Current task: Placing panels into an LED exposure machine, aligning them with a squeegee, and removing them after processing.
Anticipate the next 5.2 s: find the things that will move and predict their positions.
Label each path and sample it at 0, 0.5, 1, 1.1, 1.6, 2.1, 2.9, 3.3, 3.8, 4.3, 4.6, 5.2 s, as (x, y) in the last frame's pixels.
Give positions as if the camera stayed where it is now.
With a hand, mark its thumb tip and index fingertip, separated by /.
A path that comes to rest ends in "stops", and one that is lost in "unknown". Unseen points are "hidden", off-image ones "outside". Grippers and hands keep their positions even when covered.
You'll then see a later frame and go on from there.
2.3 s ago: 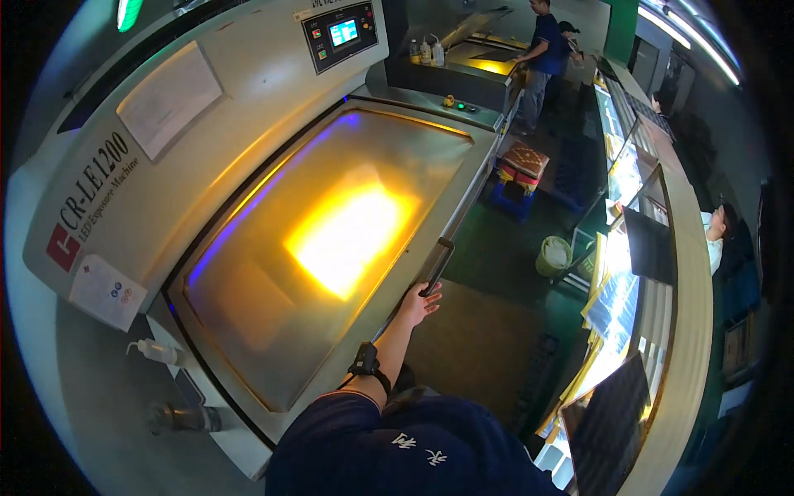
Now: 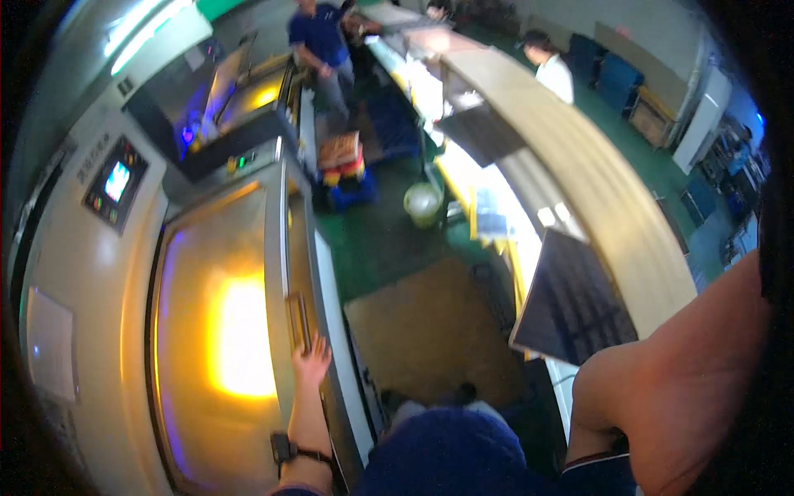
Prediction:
dark rectangular panel: hidden hidden hidden hidden hidden hidden hidden (693, 314) (482, 251) (233, 386) (222, 417) (213, 422)
translucent exposure frame lid with black handle: (223, 341) (223, 341) (223, 341) (223, 341) (223, 341) (223, 341) (215, 262) (166, 238) (126, 323) (135, 420) (135, 420) (202, 381)
left hand: (301, 343)/(311, 337) (298, 344)/(309, 336) (311, 337)/(319, 330) (305, 342)/(313, 334) (301, 339)/(314, 329) (300, 338)/(314, 331) (245, 326)/(252, 320) (124, 341)/(147, 338) (131, 328)/(124, 303) (288, 417)/(266, 411) (270, 424)/(254, 425) (287, 398)/(293, 398)

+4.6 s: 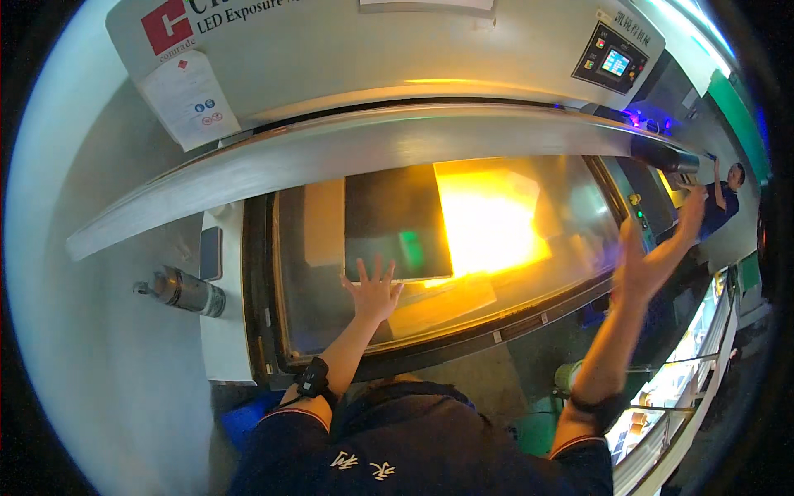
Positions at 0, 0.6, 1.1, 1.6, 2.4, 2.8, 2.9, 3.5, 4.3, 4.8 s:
dark rectangular panel: (396, 221) (385, 206) stops
yellow squeegee with blue edge: hidden hidden hidden hidden hidden (580, 378) (601, 373) (421, 338) (367, 156) (433, 332)
translucent exposure frame lid with black handle: (391, 136) (453, 212) (456, 220) (451, 225) stops
left hand: (400, 286)/(392, 262) (445, 320)/(436, 313) (438, 297)/(426, 273) (425, 303)/(417, 275) (419, 303)/(406, 277) (426, 300)/(417, 274) (429, 297)/(421, 271) (365, 359)/(373, 329) (322, 162)/(331, 143) (377, 361)/(391, 325)
right hand: (637, 209)/(691, 188) (552, 331)/(572, 324) (494, 363)/(506, 356) (489, 396)/(483, 387) (482, 340)/(482, 329) (574, 420)/(576, 413) (589, 418)/(593, 409) (481, 328)/(467, 311) (415, 152)/(395, 137) (496, 325)/(473, 304)

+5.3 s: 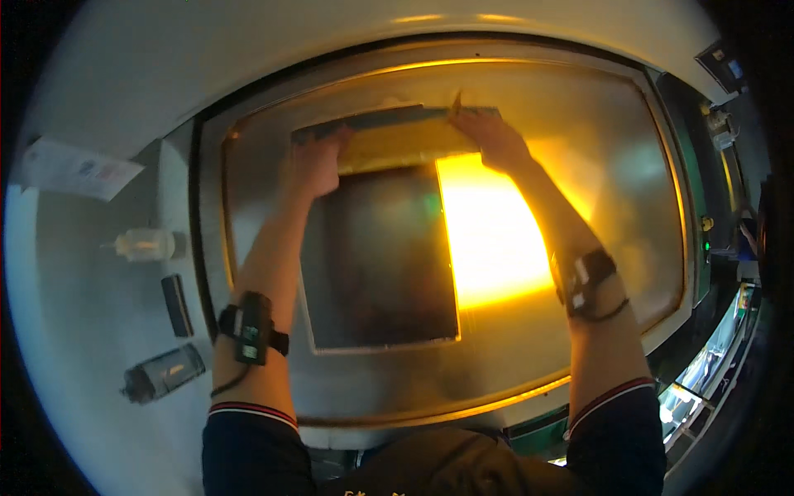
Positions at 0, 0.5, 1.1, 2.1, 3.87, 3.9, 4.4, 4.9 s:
yellow squeegee with blue edge: (397, 139) (395, 115) (438, 369) (482, 342) (472, 350) (480, 348) (530, 310) (529, 336)
left hand: (321, 164)/(345, 129) (324, 144)/(345, 109) (373, 410)/(387, 372) (425, 405)/(440, 370) (412, 388)/(423, 357) (419, 391)/(427, 358) (467, 421)/(469, 416) (442, 427)/(445, 425)
right hand: (484, 142)/(451, 117) (470, 115)/(443, 94) (502, 371)/(489, 351) (678, 254)/(689, 244) (536, 349)/(528, 335) (539, 350)/(532, 335) (575, 310)/(567, 305) (540, 323)/(537, 311)

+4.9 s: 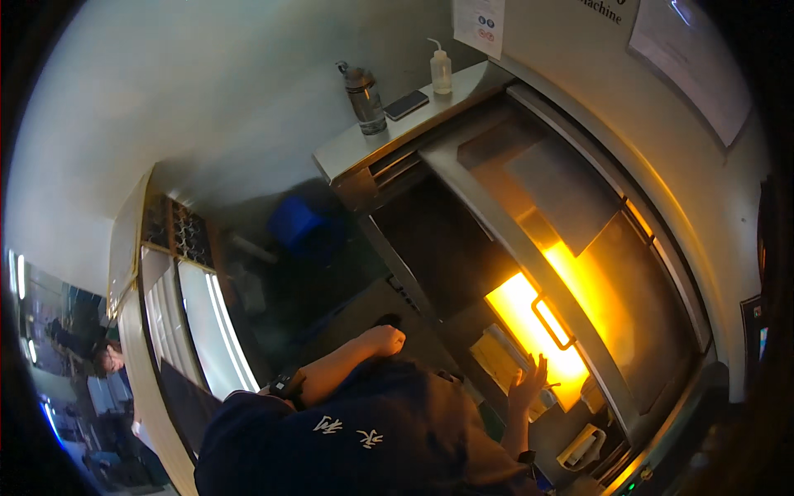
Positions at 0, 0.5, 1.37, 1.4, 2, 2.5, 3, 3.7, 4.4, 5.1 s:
gray patterned panel: (564, 196) (564, 196) (481, 256) (490, 265) (494, 239) (500, 254) (479, 283) (257, 452) (227, 426) (231, 438)
translucent exposure frame lid with black handle: (595, 248) (548, 263) (588, 233) (601, 248) (658, 281) (613, 238) hidden hidden hidden hidden
left hand: (397, 346)/(397, 350) (379, 309)/(392, 304) (465, 227)/(476, 191) (471, 233)/(479, 201) (447, 223)/(427, 190) (446, 219)/(441, 217) (415, 229)/(430, 230) (346, 411)/(358, 416) (382, 328)/(388, 321) (450, 388)/(446, 394)
right hand: (520, 373)/(534, 355) (465, 388)/(476, 393) (562, 381)/(602, 391) (570, 374)/(607, 384) (652, 320)/(656, 341) (632, 363)/(666, 375) (403, 398)/(411, 378) (236, 379)/(244, 376) (249, 391)/(256, 391) (286, 353)/(297, 351)

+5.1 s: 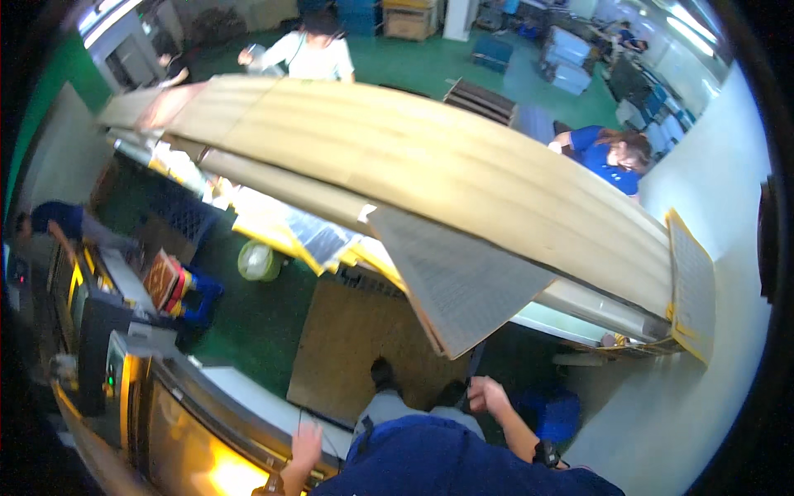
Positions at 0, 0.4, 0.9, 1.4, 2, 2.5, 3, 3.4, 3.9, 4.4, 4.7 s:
gray patterned panel: hidden hidden hidden hidden hidden hidden hidden (623, 142) (623, 142) (475, 223) (428, 253)
left hand: (318, 440)/(317, 430) (333, 457)/(327, 453) (333, 458)/(324, 456) (336, 470)/(326, 468) (331, 465)/(318, 464) (329, 463)/(317, 463) (334, 466)/(322, 469) (339, 471)/(328, 473) (318, 442)/(325, 453) (302, 354)/(319, 358) (277, 331)/(319, 319)
right hand: (481, 379)/(472, 385) (483, 477)/(489, 472) (465, 492)/(468, 487) outside/(461, 494) (459, 493)/(457, 493) (459, 488)/(460, 489) (471, 489)/(471, 486) (488, 422)/(480, 427) (485, 332)/(477, 305) (460, 340)/(459, 314) (518, 361)/(497, 340)

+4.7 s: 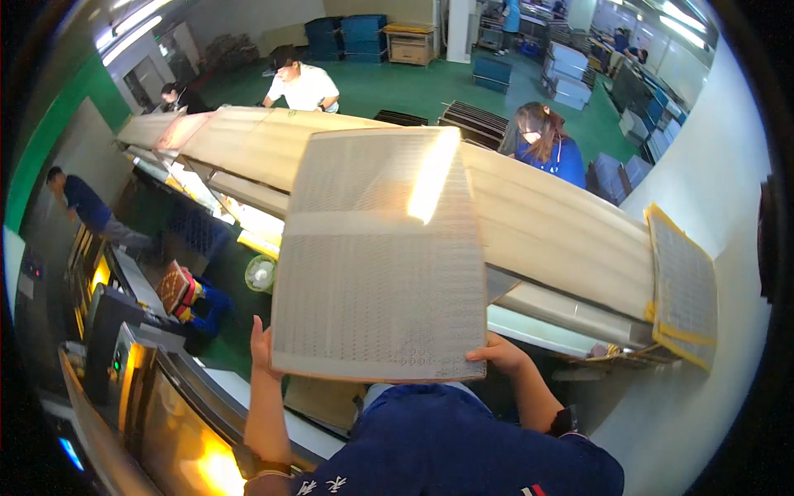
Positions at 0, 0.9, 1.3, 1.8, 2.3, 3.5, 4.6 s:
gray patterned panel: (378, 254) outside outside outside outside stops
translucent exposure frame lid with black handle: (93, 428) (93, 428) (93, 428) outside outside outside outside
left hand: (256, 317)/(293, 311) outside outside outside outside outside (304, 481)/outside
right hand: (468, 359)/(453, 340) (355, 407)/(349, 403) (294, 479)/(291, 479) unknown

